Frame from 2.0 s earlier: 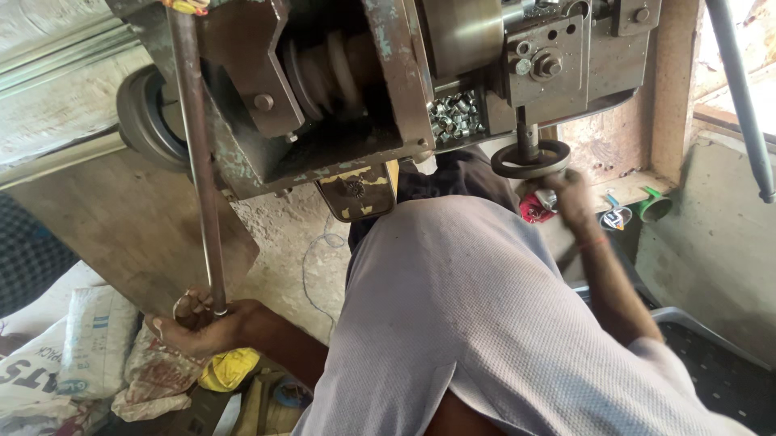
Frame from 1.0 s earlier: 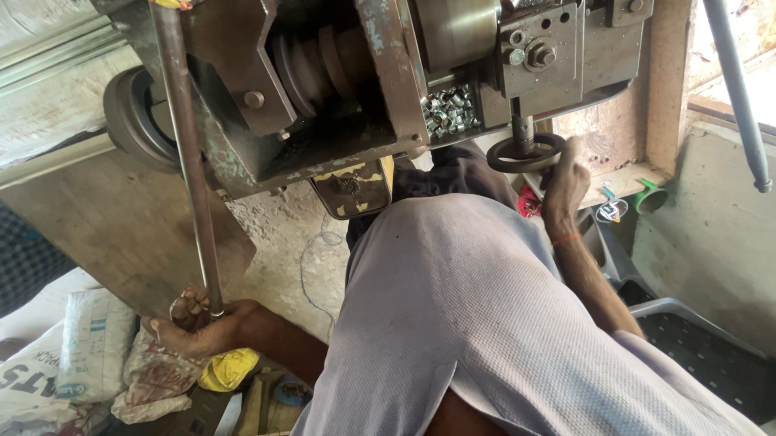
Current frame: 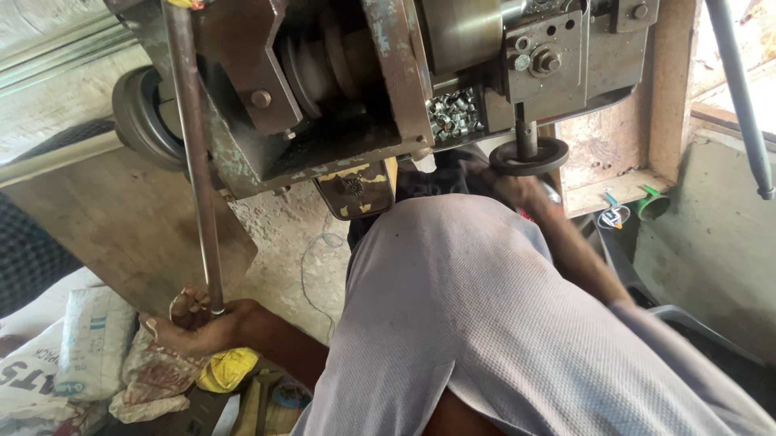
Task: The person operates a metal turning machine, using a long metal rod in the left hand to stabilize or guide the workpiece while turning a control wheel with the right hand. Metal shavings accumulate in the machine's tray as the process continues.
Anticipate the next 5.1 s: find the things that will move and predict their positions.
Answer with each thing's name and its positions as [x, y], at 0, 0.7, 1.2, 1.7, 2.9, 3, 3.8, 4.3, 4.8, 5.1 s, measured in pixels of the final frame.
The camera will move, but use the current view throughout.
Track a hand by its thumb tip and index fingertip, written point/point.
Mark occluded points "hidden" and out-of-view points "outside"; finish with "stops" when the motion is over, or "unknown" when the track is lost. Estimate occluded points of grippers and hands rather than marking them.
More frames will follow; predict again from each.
left hand: [160, 328]/[163, 306] [156, 324]/[145, 307] [164, 327]/[147, 308] [157, 328]/[143, 305] [157, 326]/[152, 302] [158, 326]/[152, 303] [166, 314]/[143, 309] [154, 331]/[152, 305] stops
right hand: [503, 174]/[505, 172] [580, 151]/[547, 157] [532, 166]/[521, 177] [515, 182]/[511, 179] [585, 148]/[547, 158] [584, 143]/[543, 166] [534, 168]/[529, 167] [506, 171]/[507, 172] [513, 164]/[506, 170] [586, 143]/[549, 151]

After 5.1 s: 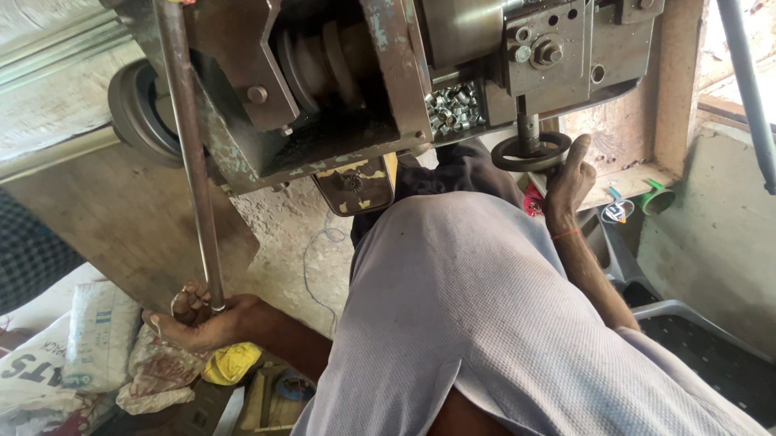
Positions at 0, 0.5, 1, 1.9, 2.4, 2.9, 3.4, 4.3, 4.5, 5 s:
left hand: [160, 326]/[152, 305] [161, 325]/[167, 305] [166, 323]/[157, 307] [158, 325]/[154, 305] [164, 323]/[151, 304] [178, 311]/[162, 305] [166, 331]/[157, 308] [157, 322]/[157, 303] stops
right hand: [589, 140]/[552, 148] [512, 165]/[510, 175] [508, 183]/[506, 180] [524, 158]/[516, 170] [595, 138]/[552, 162] [531, 158]/[532, 160] [518, 161]/[510, 155] [587, 145]/[549, 151] [590, 140]/[549, 172] [502, 167]/[502, 166]

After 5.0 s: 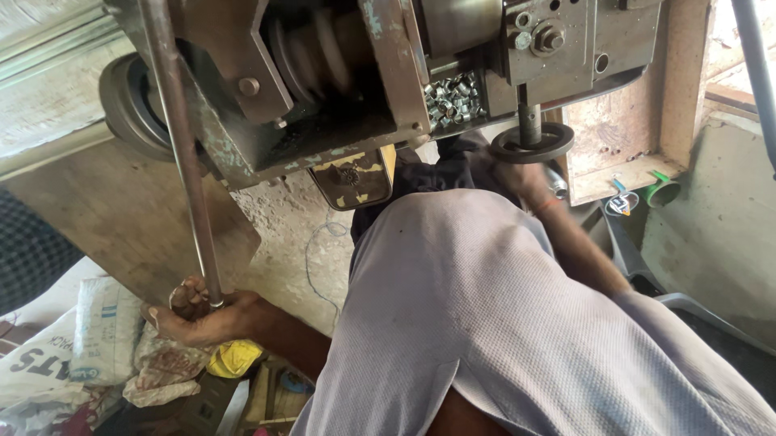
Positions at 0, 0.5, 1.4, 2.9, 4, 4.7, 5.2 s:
long metal lever rod: [184, 151] [194, 157] [187, 152] [191, 152] [191, 153] [209, 157] [195, 152]
right hand: [503, 157]/[503, 157] [518, 156]/[509, 149] [581, 137]/[548, 135] [510, 166]/[509, 168] [591, 132]/[555, 152] [504, 171]/[508, 162] [516, 160]/[512, 158]

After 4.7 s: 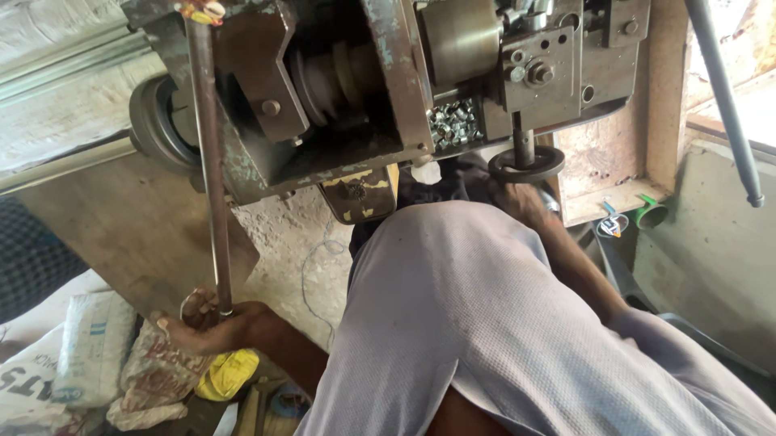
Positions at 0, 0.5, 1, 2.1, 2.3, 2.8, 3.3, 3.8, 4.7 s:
long metal lever rod: [212, 167] [199, 162] [190, 163] [175, 163] [174, 162] [175, 155] [174, 156] [175, 156] [186, 158]
black metal handwheel: [526, 163] [524, 157] [520, 158] [516, 148] stops
left hand: [163, 326]/[155, 303] [153, 325]/[155, 305] [154, 326]/[137, 311] [154, 327]/[147, 313] [154, 329]/[144, 311] [141, 323]/[135, 306] [144, 320]/[132, 308] [146, 322]/[135, 307] [182, 308]/[152, 315]
right hand: [498, 185]/[502, 177] [510, 175]/[506, 173] [529, 162]/[513, 179] [500, 152]/[505, 151] [519, 166]/[514, 168] [486, 173]/[487, 178] [502, 164]/[496, 183] [577, 139]/[541, 172] [498, 161]/[499, 154]

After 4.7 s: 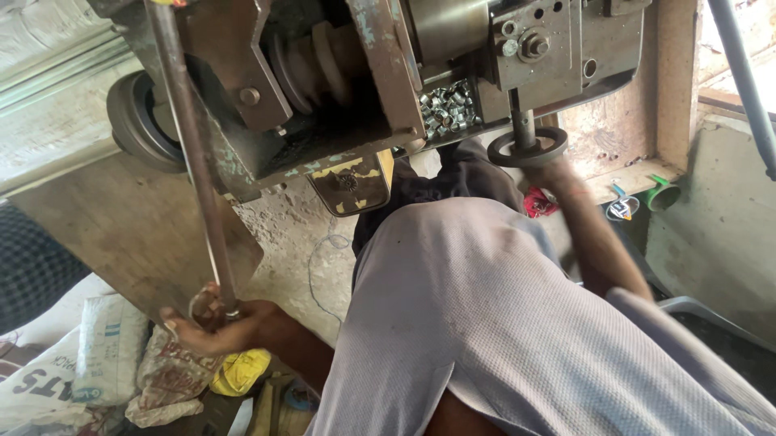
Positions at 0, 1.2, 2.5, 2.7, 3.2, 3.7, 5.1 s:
left hand: [197, 310]/[169, 317] [166, 331]/[151, 306] stops
right hand: [509, 155]/[510, 148] [591, 134]/[552, 166] [515, 170]/[508, 168] [529, 158]/[528, 149] [591, 132]/[548, 151] [500, 163]/[501, 168] [536, 152]/[525, 162]

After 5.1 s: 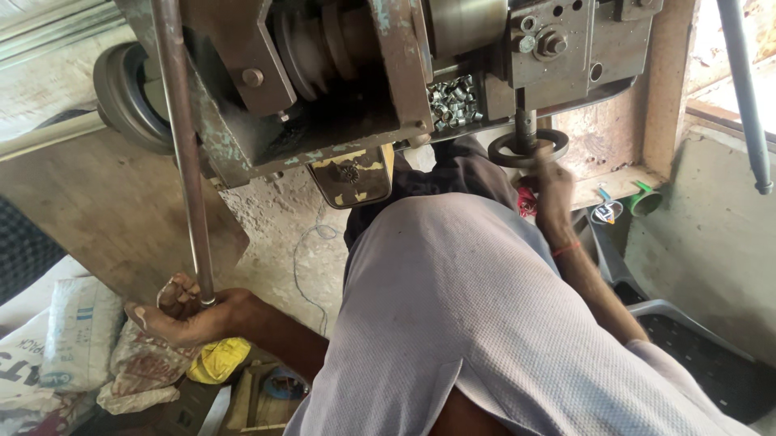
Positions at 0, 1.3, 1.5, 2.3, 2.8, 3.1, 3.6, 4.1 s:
left hand: [145, 314]/[133, 294] [164, 310]/[145, 294] [160, 320]/[136, 298] [148, 313]/[135, 288] [151, 312]/[135, 291] [169, 302]/[140, 302] [159, 308]/[144, 297] [147, 311]/[136, 293]
right hand: [534, 151]/[521, 161] [509, 160]/[507, 153] [511, 150]/[509, 146] [589, 138]/[549, 141] [520, 155]/[514, 168] [543, 150]/[535, 156] [503, 154]/[508, 151] [505, 161]/[505, 156]

